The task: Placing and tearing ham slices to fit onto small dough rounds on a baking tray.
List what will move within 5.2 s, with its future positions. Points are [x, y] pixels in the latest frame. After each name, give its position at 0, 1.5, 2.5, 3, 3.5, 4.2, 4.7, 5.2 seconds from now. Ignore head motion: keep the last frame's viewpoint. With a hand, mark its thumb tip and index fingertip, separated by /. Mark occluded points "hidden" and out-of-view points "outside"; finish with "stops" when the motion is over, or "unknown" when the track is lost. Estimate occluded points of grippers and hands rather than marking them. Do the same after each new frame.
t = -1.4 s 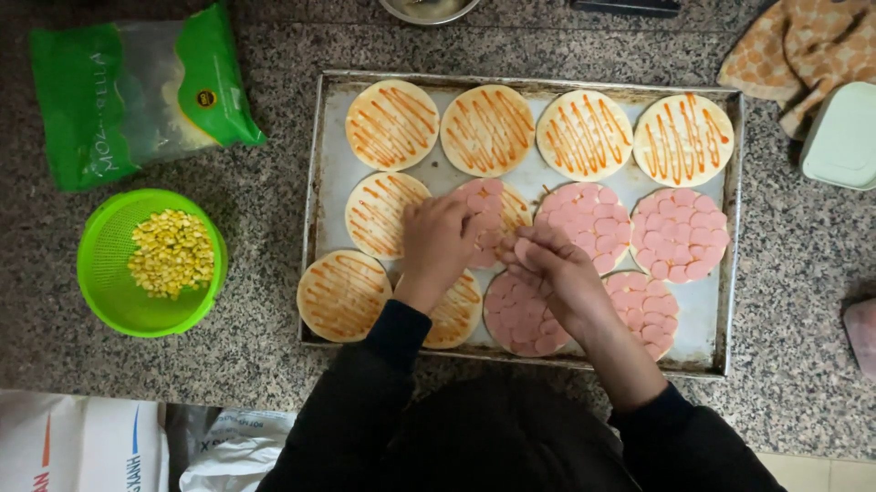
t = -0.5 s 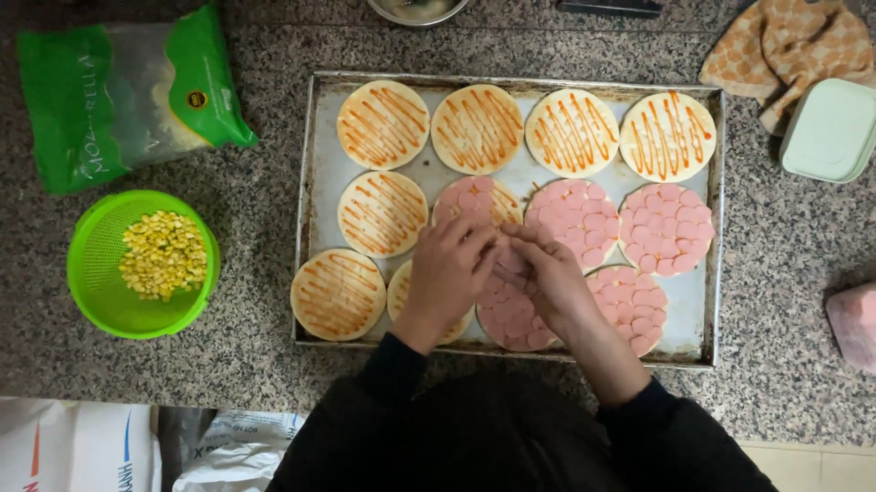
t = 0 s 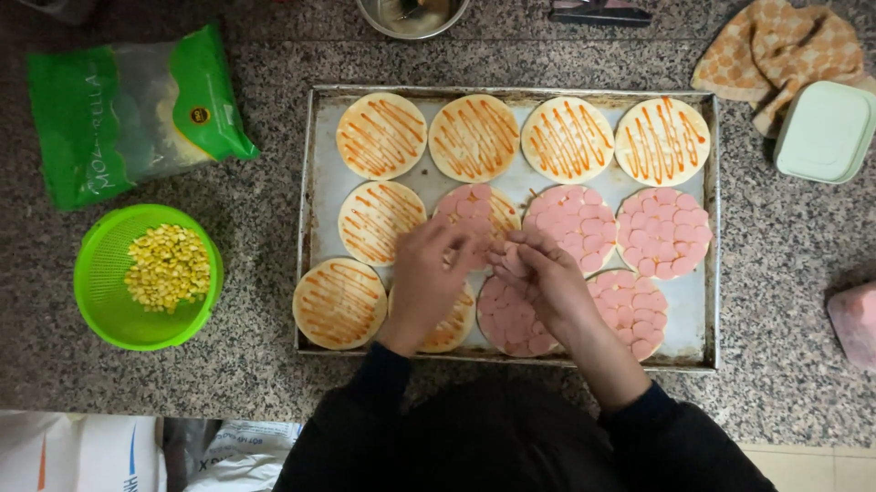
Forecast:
bunch of pink ham slices: [513, 256] [508, 258] [497, 256] [506, 255] [509, 250] [546, 238] stops
left hand: [477, 245]/[468, 244] [450, 228]/[441, 228] [489, 253]/[485, 245] [458, 236]/[453, 234] [501, 241]/[491, 243] [509, 200]/[497, 205] [506, 189]/[492, 194] [545, 226]/[536, 224]
right hand: [522, 248]/[508, 235] [498, 256]/[496, 248] [495, 251]/[489, 249] [502, 252]/[510, 244] [507, 251]/[513, 238] [544, 234]/[559, 229] [548, 235]/[560, 226] [541, 234]/[554, 229]

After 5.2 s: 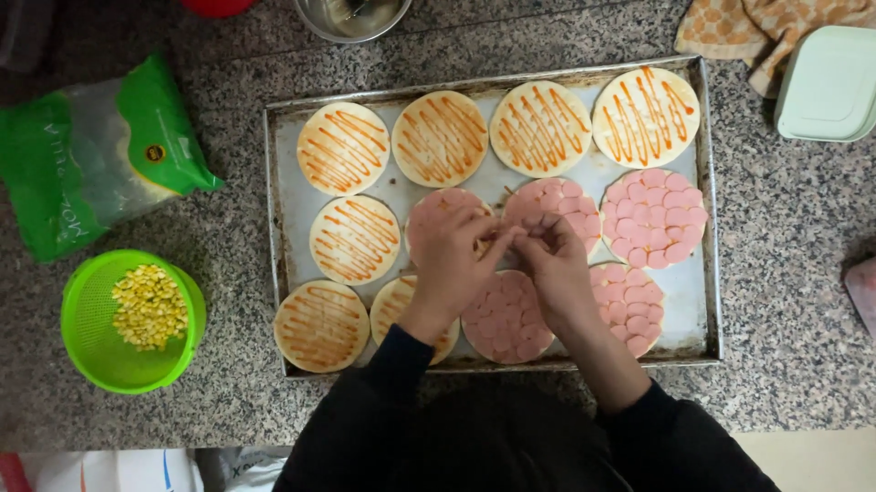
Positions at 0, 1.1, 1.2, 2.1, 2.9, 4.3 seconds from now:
bunch of pink ham slices: hidden hidden hidden hidden outside [555, 291]
left hand: [513, 232]/[505, 229] [481, 208]/[467, 215] [477, 206]/[465, 213] [613, 296]/[595, 295] [695, 342]/[678, 332] [532, 303]/[524, 295]
right hand: [514, 236]/[528, 229] [537, 229]/[534, 227] [538, 228]/[535, 226] outside outside [548, 280]/[547, 291]

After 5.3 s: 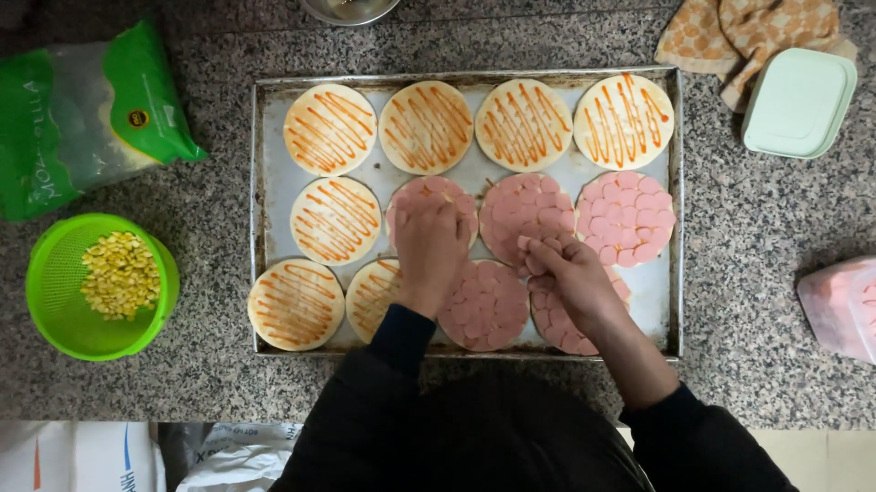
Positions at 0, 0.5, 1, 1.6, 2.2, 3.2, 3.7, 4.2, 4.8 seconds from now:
bunch of pink ham slices: [530, 246] [507, 256] [521, 256] [513, 255] [513, 254] [496, 261] [495, 252] [507, 238] [497, 245]
left hand: [468, 216]/[458, 227] [497, 246]/[488, 248] [472, 235]/[463, 237] [494, 245]/[493, 236] [444, 248]/[437, 251] [489, 251]/[487, 239] [448, 219]/[440, 223] [455, 190]/[445, 196] [486, 239]/[484, 235]
right hand: [529, 241]/[535, 256] [501, 251]/[506, 261] [507, 253]/[524, 263] [516, 238]/[513, 252] [518, 235]/[512, 247] [491, 259]/[511, 279] [492, 251]/[508, 266] [507, 235]/[518, 250] [505, 232]/[506, 247]

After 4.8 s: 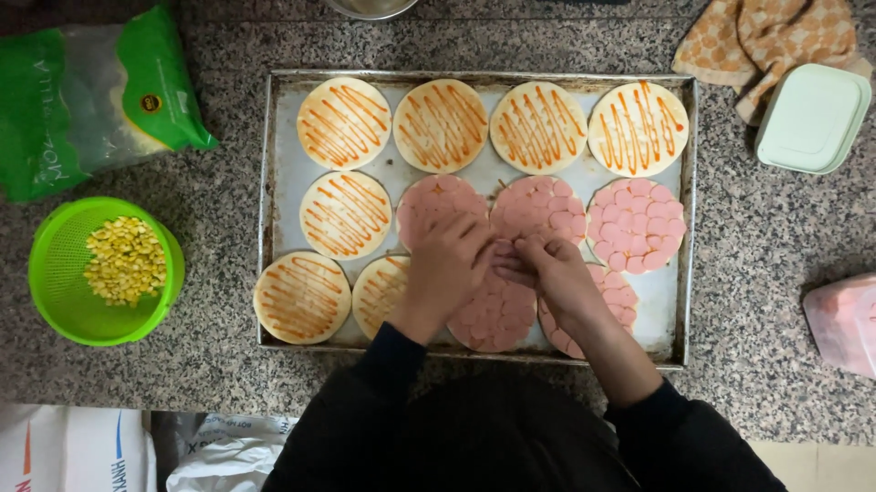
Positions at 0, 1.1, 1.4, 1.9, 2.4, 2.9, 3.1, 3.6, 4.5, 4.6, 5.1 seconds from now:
bunch of pink ham slices: [508, 249] [521, 243] [514, 251] [514, 251] [521, 247] [502, 269] [487, 291] [461, 322] [472, 275] [467, 277] [438, 292]
left hand: [497, 242]/[495, 239] [465, 212]/[452, 217] [501, 244]/[501, 235] [461, 240]/[457, 240] [462, 227]/[455, 230] [479, 260]/[469, 251] [485, 295]/[474, 292] [446, 324]/[436, 330] [402, 263]/[390, 266] [402, 264]/[390, 266] [416, 301]/[410, 304]
right hand: [516, 236]/[516, 252] [525, 236]/[521, 242] [517, 240]/[514, 258] [514, 242]/[510, 247] [525, 241]/[528, 247] [500, 255]/[500, 264] [485, 281]/[481, 287] [465, 305]/[466, 322] [472, 268]/[471, 268] [467, 270]/[465, 272] [431, 295]/[432, 290]

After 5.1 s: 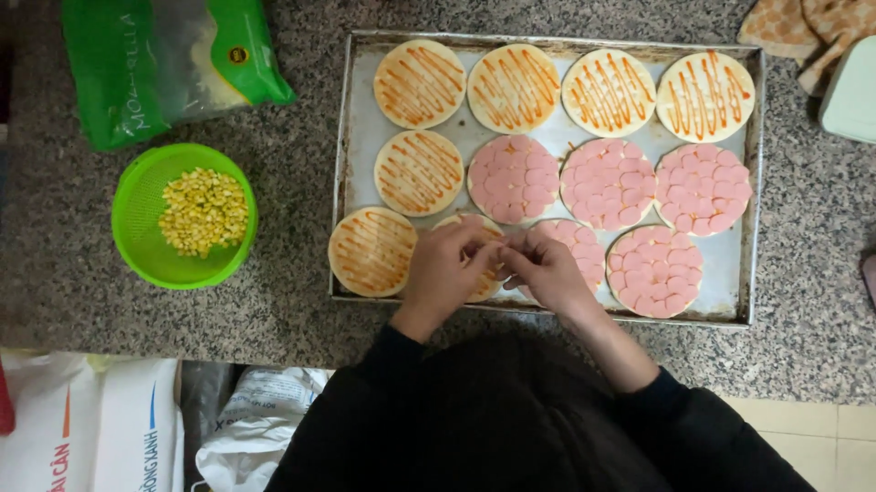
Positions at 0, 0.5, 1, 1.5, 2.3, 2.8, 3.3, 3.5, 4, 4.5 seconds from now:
bunch of pink ham slices: hidden hidden hidden hidden hidden hidden outside outside [853, 280] [575, 297]
left hand: [499, 245]/[489, 250] [472, 243]/[463, 246] [467, 238]/[456, 245] [471, 240]/[462, 250] [688, 307]/[669, 324] [716, 320]/[691, 321] [721, 324]/[697, 336] [719, 327]/[696, 326] [741, 330]/[732, 324] [567, 295]/[564, 282]
right hand: [500, 249]/[498, 246] [519, 235]/[510, 239] [520, 236]/[510, 240] [562, 246]/[553, 251] outside outside outside outside [869, 265]/[830, 261] [566, 276]/[565, 294]

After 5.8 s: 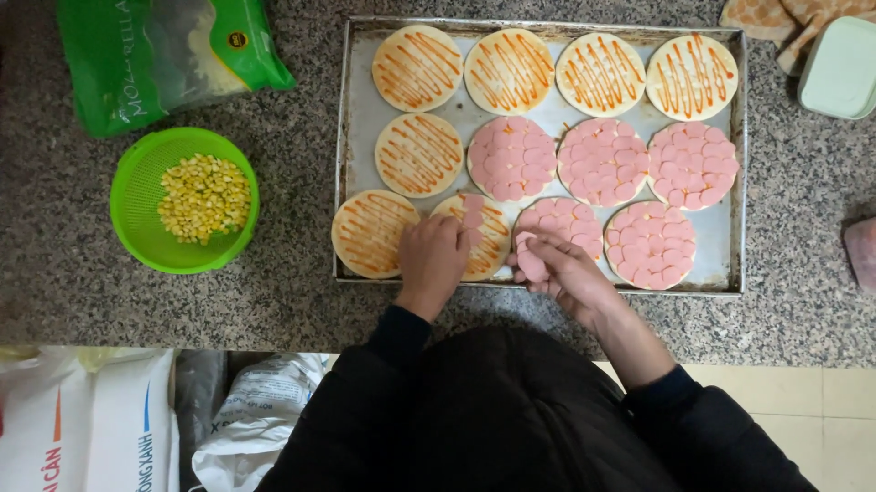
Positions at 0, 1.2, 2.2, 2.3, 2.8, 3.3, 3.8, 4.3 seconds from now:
bunch of pink ham slices: [530, 258] [525, 269] [510, 274] [510, 274] [527, 258] [529, 253] [514, 252] [505, 231]
small pink ham slice: hidden hidden hidden hidden [446, 267] [470, 269] hidden hidden
left hand: [466, 234]/[456, 243] [470, 246]/[465, 255] [496, 263]/[503, 249] [493, 265]/[497, 257] [457, 254]/[454, 268] [468, 263]/[456, 280] [494, 258]/[496, 245] [485, 234]/[479, 232]
right hand: [528, 237]/[516, 241] [521, 251]/[510, 253] [493, 257]/[499, 270] [494, 258]/[503, 270] [521, 246]/[515, 252] [520, 245]/[519, 251] [509, 241]/[507, 249] [496, 227]/[494, 229]

